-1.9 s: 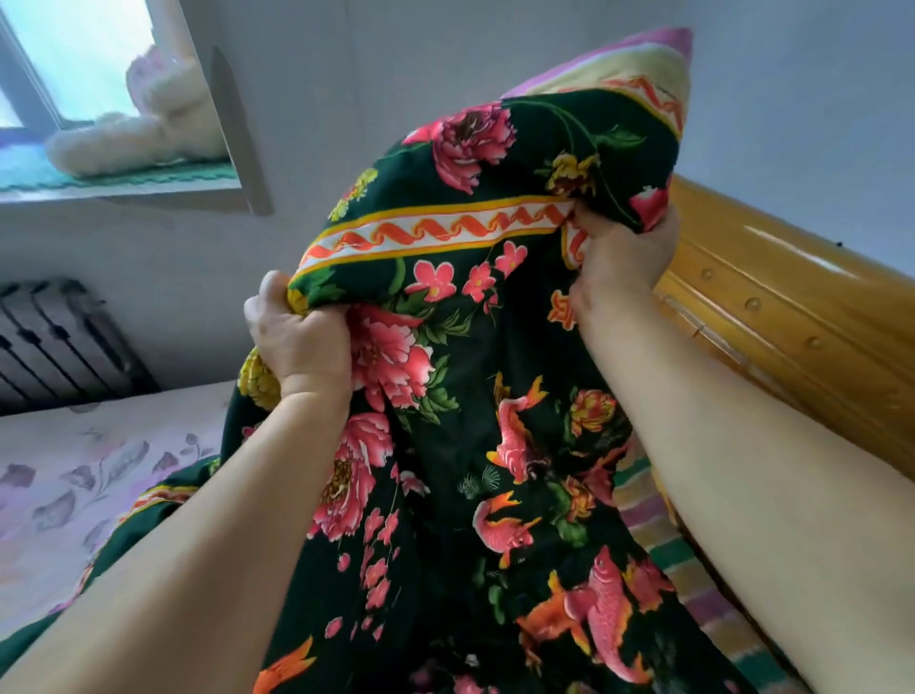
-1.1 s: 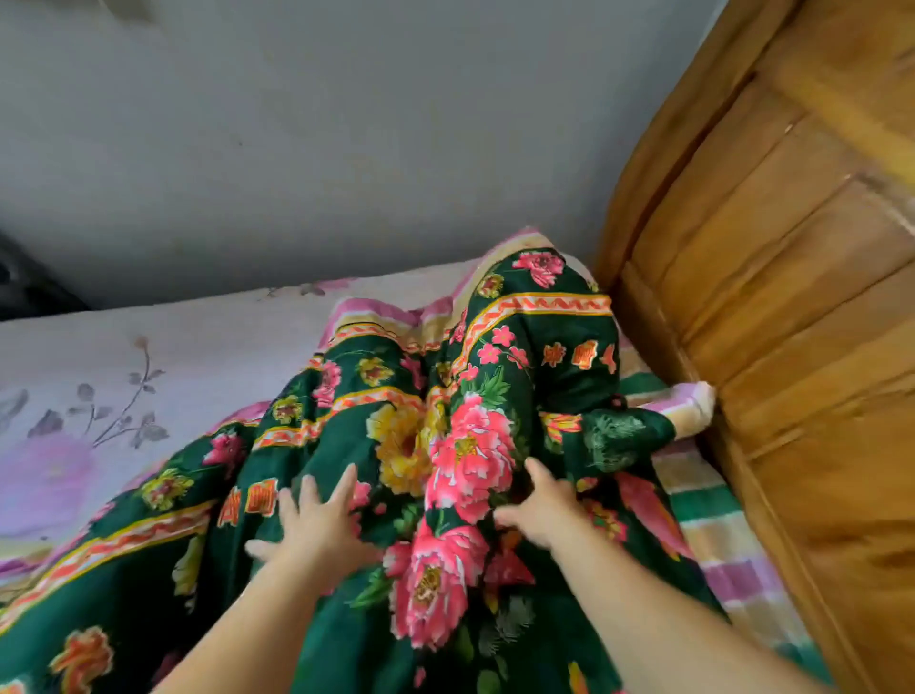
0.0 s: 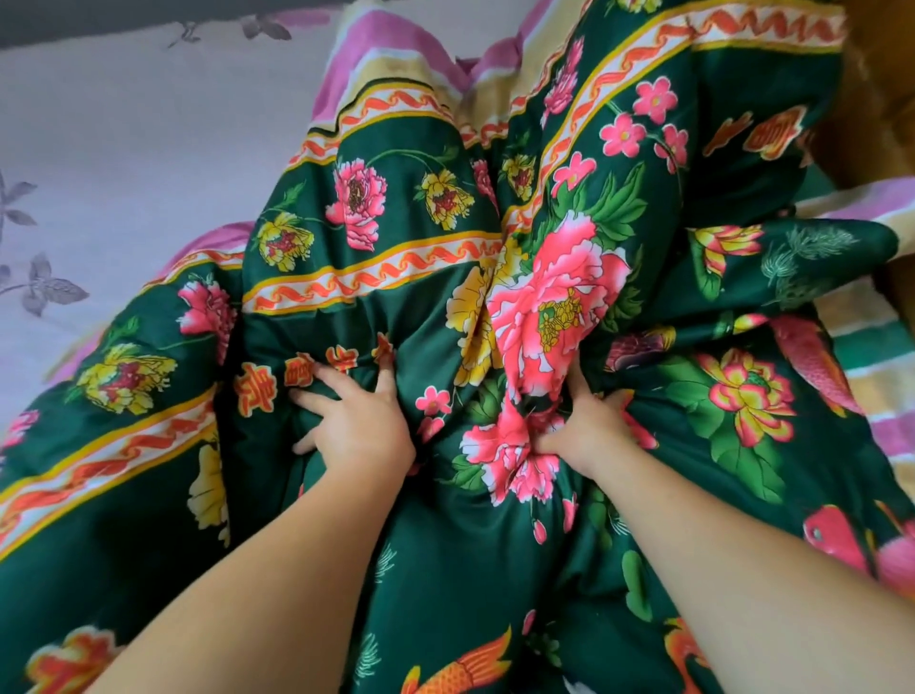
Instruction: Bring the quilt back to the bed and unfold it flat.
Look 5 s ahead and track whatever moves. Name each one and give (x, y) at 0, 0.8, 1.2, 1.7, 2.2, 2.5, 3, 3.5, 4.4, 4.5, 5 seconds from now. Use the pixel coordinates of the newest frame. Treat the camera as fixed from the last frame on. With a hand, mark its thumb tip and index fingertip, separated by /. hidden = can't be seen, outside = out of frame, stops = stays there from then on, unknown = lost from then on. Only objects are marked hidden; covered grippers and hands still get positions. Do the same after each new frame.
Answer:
green floral quilt: (457, 501) (437, 503) (400, 574) (408, 659) (405, 631) (407, 593) (375, 540) (251, 373) (434, 270) (435, 268) (422, 213)
left hand: (408, 431)/(382, 345) (322, 335)/(312, 320) (214, 344)/(177, 349) (357, 555)/(299, 516) (319, 496)/(217, 352) (336, 479)/(305, 460) outside unknown
right hand: (518, 430)/(572, 342) (522, 429)/(569, 342) (529, 431)/(580, 352) (245, 340)/(373, 272) (422, 377)/(420, 366) (358, 258)/(397, 286) (316, 186)/(350, 157) outside (405, 178)/(412, 185) (473, 90)/(478, 87) (491, 44)/(514, 71)

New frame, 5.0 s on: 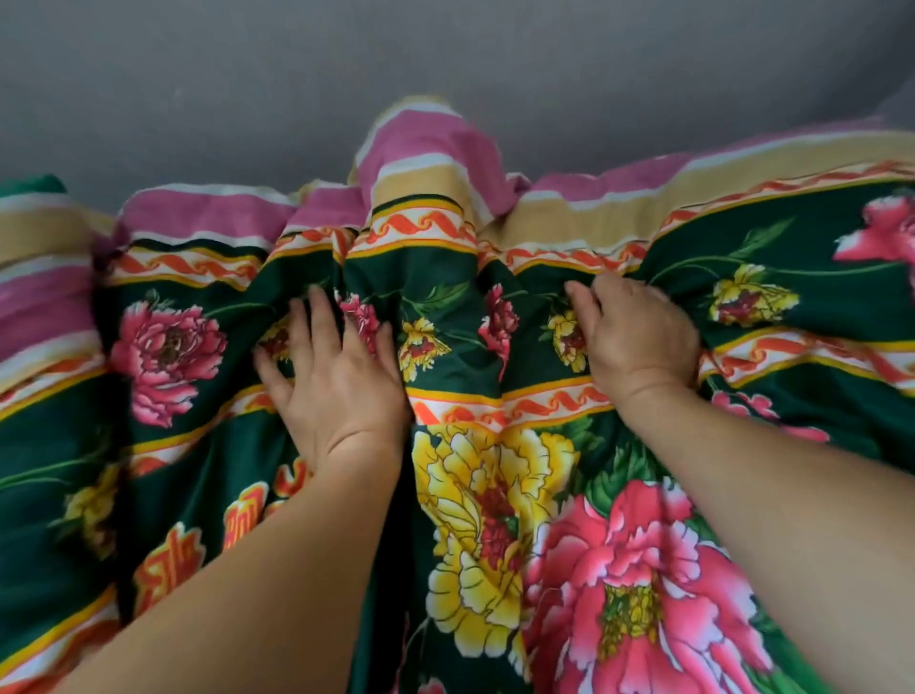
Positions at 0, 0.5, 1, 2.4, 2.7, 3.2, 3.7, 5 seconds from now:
green floral quilt: (457, 529) (456, 489) (466, 472) (637, 475) (666, 450) (641, 464) (649, 483) (608, 612)
left hand: (376, 322)/(344, 307) (365, 315)/(326, 298) (357, 297)/(279, 275) (591, 292)/(567, 271) (593, 290)/(564, 272) (590, 292)/(564, 274) (591, 290)/(565, 273) (627, 409)/(601, 335)
right hand: (569, 279)/(597, 303) (580, 208)/(598, 239) (586, 214)/(599, 251) (833, 210)/(865, 211) outside (910, 207)/outside (802, 250)/outside (728, 542)/(716, 484)

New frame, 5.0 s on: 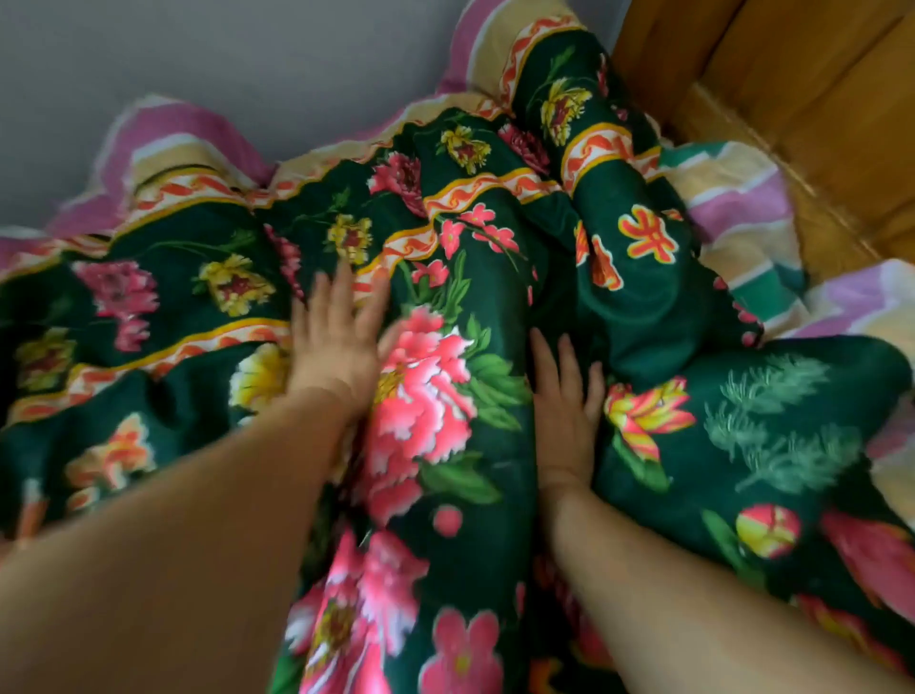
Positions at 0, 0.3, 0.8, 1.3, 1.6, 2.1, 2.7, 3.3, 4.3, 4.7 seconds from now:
green floral quilt: (429, 486) (415, 626) outside hidden hidden outside outside outside outside outside
left hand: (402, 321)/(374, 268) (427, 627)/(421, 557) outside unknown
right hand: (510, 401)/(506, 363) (549, 613)/(539, 537) outside unknown

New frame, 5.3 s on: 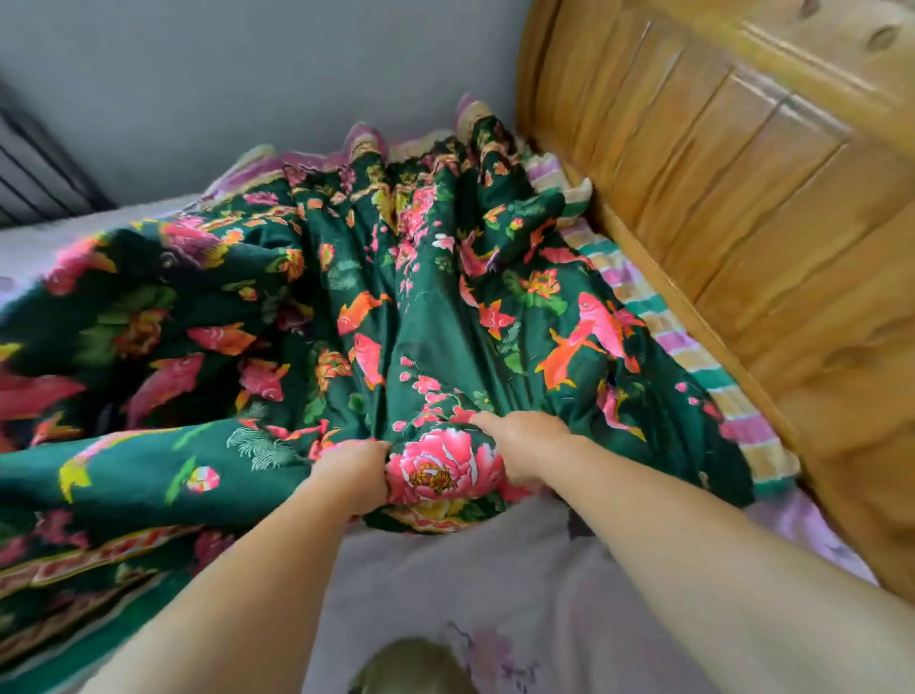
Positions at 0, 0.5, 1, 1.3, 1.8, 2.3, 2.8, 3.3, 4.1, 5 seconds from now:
green floral quilt: (372, 343) (401, 346) (474, 299) (453, 319) (439, 312) (452, 404) (491, 480) (505, 444) (554, 466) (590, 483)
left hand: (376, 475)/(384, 457) (520, 515)/(547, 453) (464, 299)/(467, 292) (492, 410)/(462, 356) (447, 423)/(458, 413) (466, 591)/(456, 571) outside/(458, 687) (786, 639)/(722, 543) outside (769, 565)/(803, 541)
right hand: (512, 464)/(462, 412) (662, 523)/(651, 495) (582, 500)/(585, 435) (548, 498)/(565, 436) (612, 468)/(594, 443) (826, 607)/(772, 581) (861, 677)/outside (816, 551)/(785, 545) (834, 548)/(801, 576) (877, 578)/(861, 529)

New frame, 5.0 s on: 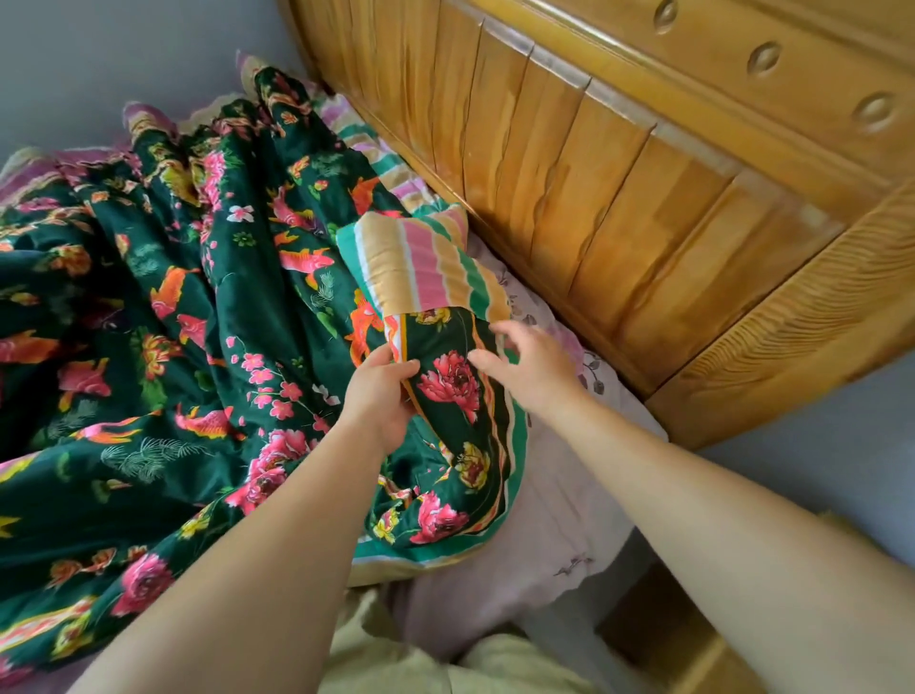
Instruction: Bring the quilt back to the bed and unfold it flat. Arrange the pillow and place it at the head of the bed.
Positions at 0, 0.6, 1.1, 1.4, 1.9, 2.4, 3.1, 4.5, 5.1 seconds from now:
green floral quilt: (229, 343) (213, 350) (213, 341) (225, 343) (243, 351) (220, 369) (219, 378) (205, 427) (174, 399)
left hand: (415, 370)/(430, 345) (347, 367)/(384, 325) (340, 373)/(371, 355) (428, 358)/(417, 337) (444, 420)/(432, 404) (270, 494)/(265, 485) (127, 627)/(119, 593) outside outside
right hand: (466, 351)/(485, 328) (410, 339)/(422, 215) (407, 340)/(414, 295) (547, 309)/(569, 288) (637, 364)/(623, 359) (384, 409)/(380, 410) (221, 534)/(222, 525) outside outside

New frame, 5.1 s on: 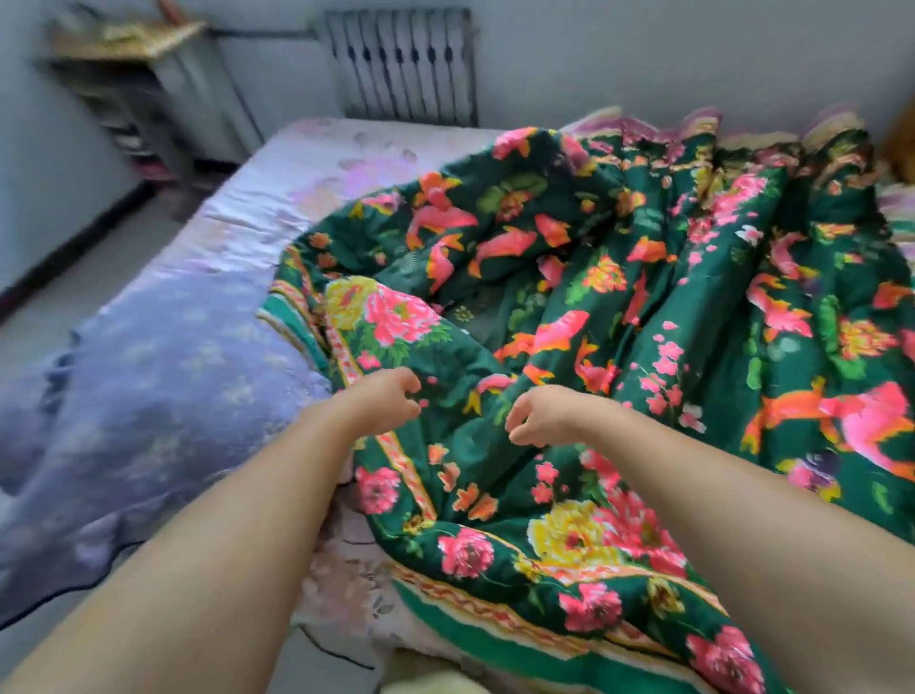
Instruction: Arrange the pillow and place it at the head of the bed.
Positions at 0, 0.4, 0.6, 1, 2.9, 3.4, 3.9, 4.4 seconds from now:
purple ruffled pillow: (179, 393) (179, 393) (179, 393) (213, 408) (503, 317) (879, 444) (875, 522) (875, 522)
left hand: (418, 406)/(416, 385) (237, 360)/(249, 348) (169, 345)/(162, 341) (173, 367)/(104, 376) (560, 0)/outside (860, 287)/(899, 279) (612, 278)/(622, 282) (223, 374)/(228, 371)
right hand: (512, 434)/(508, 433) (306, 381)/(310, 381) (259, 369)/(269, 370) (219, 380)/(230, 383) unknown

